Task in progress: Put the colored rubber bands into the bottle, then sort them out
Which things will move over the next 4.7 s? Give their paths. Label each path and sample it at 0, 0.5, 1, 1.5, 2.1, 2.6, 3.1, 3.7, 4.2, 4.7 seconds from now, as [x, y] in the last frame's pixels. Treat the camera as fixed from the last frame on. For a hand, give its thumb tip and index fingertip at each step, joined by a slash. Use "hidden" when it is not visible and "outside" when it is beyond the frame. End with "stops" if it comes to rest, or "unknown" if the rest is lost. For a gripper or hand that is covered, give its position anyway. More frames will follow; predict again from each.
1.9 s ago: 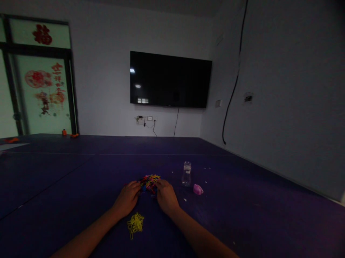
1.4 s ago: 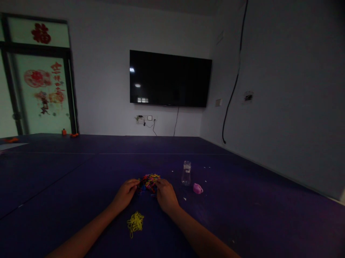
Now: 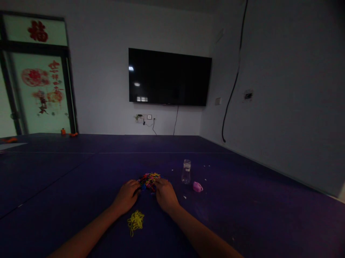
yellow rubber band: hidden hidden [141, 179] [138, 212] hidden hidden hidden hidden hidden hidden
left hand: [140, 191]/[144, 190] [138, 186]/[144, 186] [140, 185]/[144, 184] [138, 199]/[135, 206] [141, 190]/[144, 190] [141, 193]/[145, 188] [142, 195]/[147, 186] [144, 197]/[149, 187] [143, 196]/[147, 186] [142, 192]/[146, 183]
right hand: [158, 189]/[152, 188] [158, 190]/[152, 188] [157, 188]/[150, 185] [147, 213]/[137, 217] [144, 212]/[139, 213] [153, 189]/[147, 182] [151, 191]/[147, 186] [152, 192]/[147, 187] [155, 188]/[153, 188] [157, 188]/[154, 187]

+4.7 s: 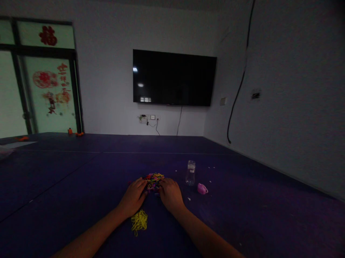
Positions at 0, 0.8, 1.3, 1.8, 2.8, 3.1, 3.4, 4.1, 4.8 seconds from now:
yellow rubber band: hidden hidden hidden [149, 185] [146, 188] [145, 197] [141, 210] [141, 217] hidden
left hand: [146, 192]/[149, 183] [146, 195]/[154, 187] [145, 197]/[156, 190] [145, 191]/[153, 187] [145, 191]/[148, 192] [147, 203]/[142, 203] [146, 209]/[137, 213] [142, 220]/[137, 215] [147, 197]/[156, 191]
right hand: [161, 188]/[158, 187] [159, 193]/[152, 190] [157, 193]/[151, 192] [156, 195]/[149, 191] [151, 202]/[144, 196] [152, 197]/[147, 194] [152, 198]/[148, 197] [156, 190]/[154, 192] [161, 189]/[153, 185]

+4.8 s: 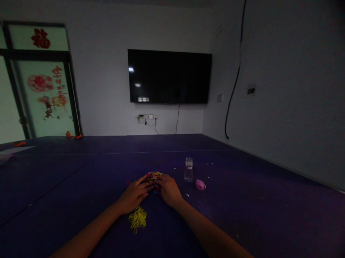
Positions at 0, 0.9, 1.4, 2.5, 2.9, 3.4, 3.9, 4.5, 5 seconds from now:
left hand: [147, 195]/[156, 189] [149, 189]/[153, 181] [148, 187]/[153, 183] [147, 188]/[151, 188] [147, 186]/[152, 184] [147, 188]/[154, 183] [145, 189]/[152, 189] [146, 186]/[151, 188] [148, 188]/[150, 190]
right hand: [161, 187]/[153, 183] [157, 188]/[152, 182] [156, 188]/[151, 183] stops

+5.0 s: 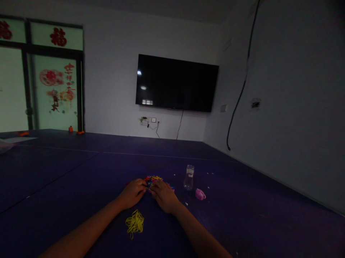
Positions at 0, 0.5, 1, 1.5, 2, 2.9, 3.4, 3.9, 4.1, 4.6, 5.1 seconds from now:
yellow rubber band: hidden hidden hidden hidden hidden hidden [145, 180] [140, 179] [140, 180] [140, 180] [148, 191]
right hand: [151, 192]/[149, 191] [153, 191]/[150, 190] [156, 185]/[152, 186] [153, 189]/[150, 192] [152, 192]/[150, 195] [153, 192]/[150, 189] [153, 192]/[150, 187] [153, 191]/[151, 188] [154, 191]/[152, 191] [156, 190]/[152, 192] [150, 195]/[147, 197]

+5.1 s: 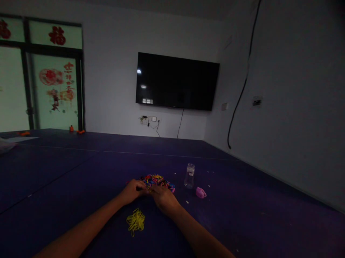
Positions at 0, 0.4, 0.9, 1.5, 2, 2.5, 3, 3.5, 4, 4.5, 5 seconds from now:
yellow rubber band: [149, 190] [149, 191] [136, 209] [136, 216] hidden hidden hidden hidden hidden hidden hidden
left hand: [151, 193]/[148, 196] [150, 196]/[146, 199] [138, 211]/[137, 214] [135, 218]/[134, 215] [147, 183]/[144, 188] [144, 192]/[149, 188] [145, 193]/[150, 188] stops
right hand: [151, 194]/[148, 195] [149, 196]/[146, 198] [137, 215]/[139, 211] [145, 197]/[148, 205] [161, 181]/[158, 186] [163, 186]/[158, 184] [161, 186]/[156, 184] [161, 186]/[156, 184] stops

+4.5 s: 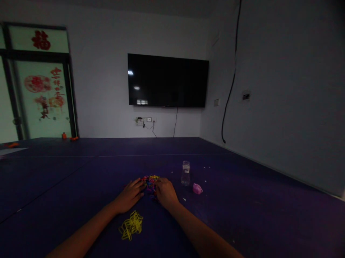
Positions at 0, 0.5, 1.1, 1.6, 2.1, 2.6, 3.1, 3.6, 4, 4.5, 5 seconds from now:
yellow rubber band: hidden hidden hidden hidden hidden [144, 192] [138, 210] hidden hidden hidden hidden
left hand: [143, 195]/[148, 187] [143, 194]/[148, 186] [142, 194]/[148, 187] [141, 193]/[148, 186] [142, 194]/[151, 189] [140, 192]/[140, 191] [137, 190]/[135, 189] [136, 187]/[139, 183] [136, 187]/[138, 183] [137, 189]/[139, 183] [134, 186]/[139, 181]
right hand: [157, 187]/[152, 187] [157, 187]/[152, 187] [157, 188]/[152, 188] [156, 187]/[151, 186] [149, 189]/[149, 188] [145, 195]/[145, 196] [138, 206]/[136, 203] [161, 186]/[156, 184] [159, 187]/[154, 187] stops

